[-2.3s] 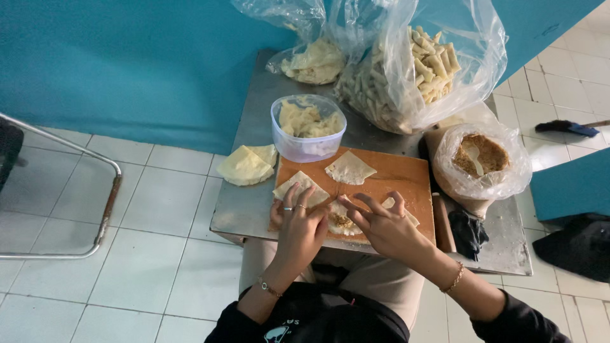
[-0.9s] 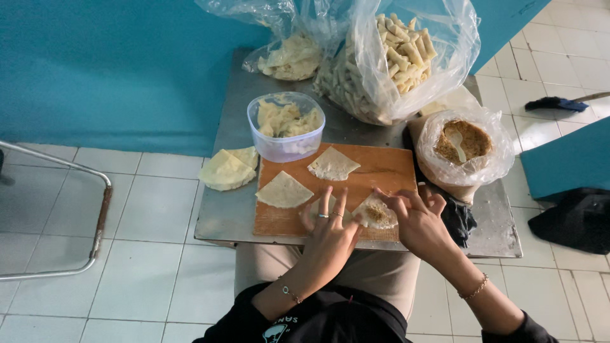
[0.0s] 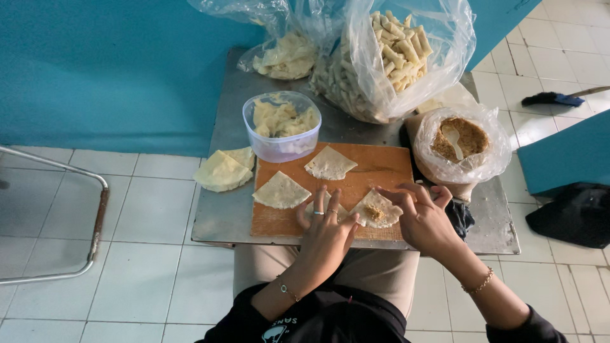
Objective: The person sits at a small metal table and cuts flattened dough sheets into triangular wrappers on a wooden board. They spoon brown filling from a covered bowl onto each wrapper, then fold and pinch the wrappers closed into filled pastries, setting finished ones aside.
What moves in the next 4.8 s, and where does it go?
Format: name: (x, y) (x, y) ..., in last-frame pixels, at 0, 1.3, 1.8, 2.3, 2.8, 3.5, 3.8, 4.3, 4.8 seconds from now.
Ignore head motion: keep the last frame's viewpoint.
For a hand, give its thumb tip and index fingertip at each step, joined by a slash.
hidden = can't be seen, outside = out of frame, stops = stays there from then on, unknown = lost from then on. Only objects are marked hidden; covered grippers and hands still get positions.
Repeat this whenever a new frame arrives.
left hand: (355, 228)/(356, 217) (327, 192)/(325, 173) (326, 192)/(326, 175) (327, 191)/(327, 176) (326, 191)/(328, 175) (326, 190)/(328, 176) (321, 182)/(319, 173) (281, 160)/(281, 150) (279, 158)/(280, 150)
right hand: (404, 212)/(392, 194) (361, 164)/(341, 149) (359, 164)/(337, 149) (360, 165)/(339, 148) (358, 158)/(340, 142) (352, 169)/(330, 148) (358, 152)/(351, 145) (315, 119)/(301, 107) (281, 150)/(279, 125)

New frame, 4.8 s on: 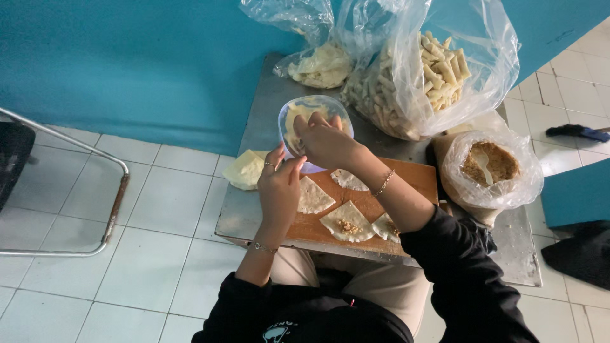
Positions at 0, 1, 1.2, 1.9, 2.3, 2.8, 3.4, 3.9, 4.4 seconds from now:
left hand: (300, 163)/(302, 156) (319, 173)/(320, 153) (343, 194)/(348, 179) (344, 194)/(350, 183) (342, 192)/(348, 182) (307, 195)/(311, 186) (303, 206)/(303, 194) (304, 198)/(296, 196) (296, 205)/(289, 191)
right hand: (302, 155)/(303, 131) (378, 168)/(378, 147) (376, 180)/(361, 159) (376, 175)/(369, 153) (379, 178)/(371, 157) (368, 185)/(362, 155) (328, 208)/(316, 192) (353, 185)/(339, 170) (330, 206)/(303, 192)

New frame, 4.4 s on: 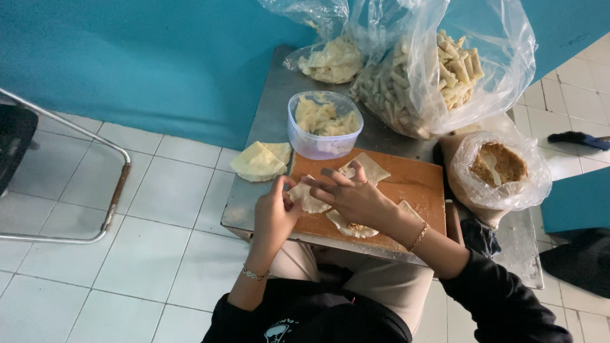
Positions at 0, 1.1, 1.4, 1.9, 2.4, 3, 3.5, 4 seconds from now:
cream plastic spoon: (493, 169) (493, 169) (493, 169) (493, 169) (493, 169) (495, 165) (497, 162) (513, 167)
left hand: (299, 201)/(293, 186) (301, 197)/(293, 184) (296, 193)/(289, 179) (293, 189)/(286, 172) (294, 200)/(284, 182) (288, 198)/(277, 182) (284, 197)/(274, 182) (281, 194)/(270, 178)
right hand: (333, 203)/(307, 187) (350, 194)/(335, 181) (322, 216)/(313, 204) (305, 228)/(293, 216) (490, 188)/(498, 189) (513, 176)/(512, 181) (522, 167)/(514, 177) (554, 176)/(534, 191)

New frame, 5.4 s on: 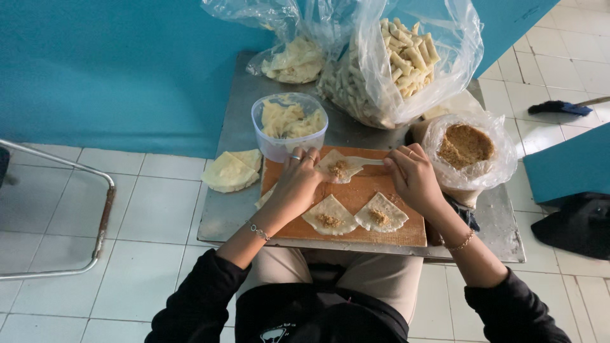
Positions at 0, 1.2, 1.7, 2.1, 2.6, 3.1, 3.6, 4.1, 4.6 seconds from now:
cream plastic spoon: (364, 162) (362, 165) (358, 165) (300, 198) (310, 197) (490, 147) (478, 144) (455, 164) (312, 189)
left hand: (312, 180)/(336, 178) (313, 181)/(334, 171) (299, 175)/(303, 165) (277, 201)/(267, 200) (273, 205)/(273, 198) (275, 204)/(270, 201) (264, 201)/(267, 192) (257, 203)/(267, 190) (273, 210)/(274, 196)
right hand: (386, 159)/(390, 166) (391, 160)/(389, 178) (387, 158)/(383, 175) (330, 203)/(330, 199) (342, 211)/(342, 205) (528, 168)/(518, 180) (511, 149)/(502, 165) (502, 170)/(485, 182) (343, 187)/(343, 191)

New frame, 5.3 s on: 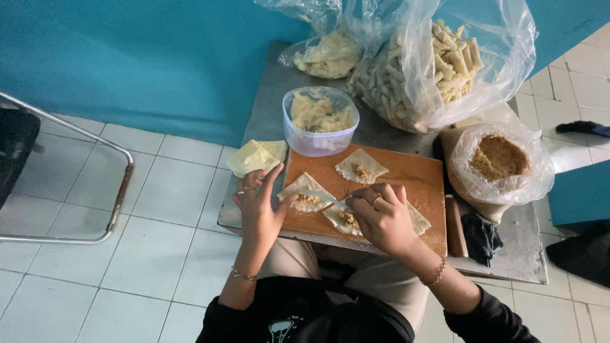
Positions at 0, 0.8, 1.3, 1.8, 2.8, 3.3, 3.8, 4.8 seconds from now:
cream plastic spoon: (319, 195) (517, 166) stops
left hand: (297, 198)/(280, 165) (323, 217)/(312, 208) (326, 222)/(318, 215) (323, 222)/(324, 216) (329, 241)/(342, 216) (333, 236)/(346, 225) (327, 223)/(335, 218) (328, 225)/(332, 219)
right hand: (352, 210)/(350, 202) (530, 182)/(552, 194) (366, 250)/(369, 239) (361, 233)/(369, 227) (344, 246)/(347, 226) (350, 238)/(351, 225) (345, 226)/(353, 219) (346, 232)/(346, 220)

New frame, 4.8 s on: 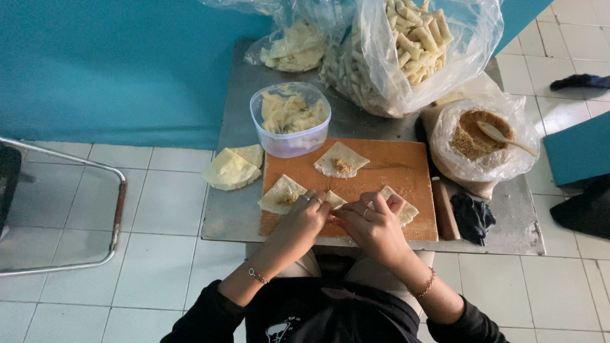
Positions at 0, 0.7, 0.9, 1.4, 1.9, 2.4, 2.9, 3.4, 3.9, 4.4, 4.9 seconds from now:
triangular dough wrapper: (334, 203) (330, 201) (330, 200) (329, 194) (333, 187) (333, 189) (375, 146) hidden hidden hidden hidden
left hand: (323, 219)/(326, 213) (323, 219)/(325, 206) (320, 218)/(325, 203) (318, 208)/(324, 192) (315, 201)/(322, 182) (323, 193)/(322, 187) (346, 208)/(338, 184) (369, 219)/(358, 209) (376, 213)/(374, 209) (375, 229)/(382, 211) (380, 216)/(376, 214)
right hand: (341, 225)/(339, 213) (342, 220)/(332, 206) (342, 218)/(334, 203) (347, 213)/(333, 193) (348, 204)/(331, 187) (345, 201)/(340, 181) (398, 148)/(392, 140) (419, 197)/(422, 189) (400, 210)/(408, 206) (391, 230)/(408, 188) (390, 215)/(395, 183)

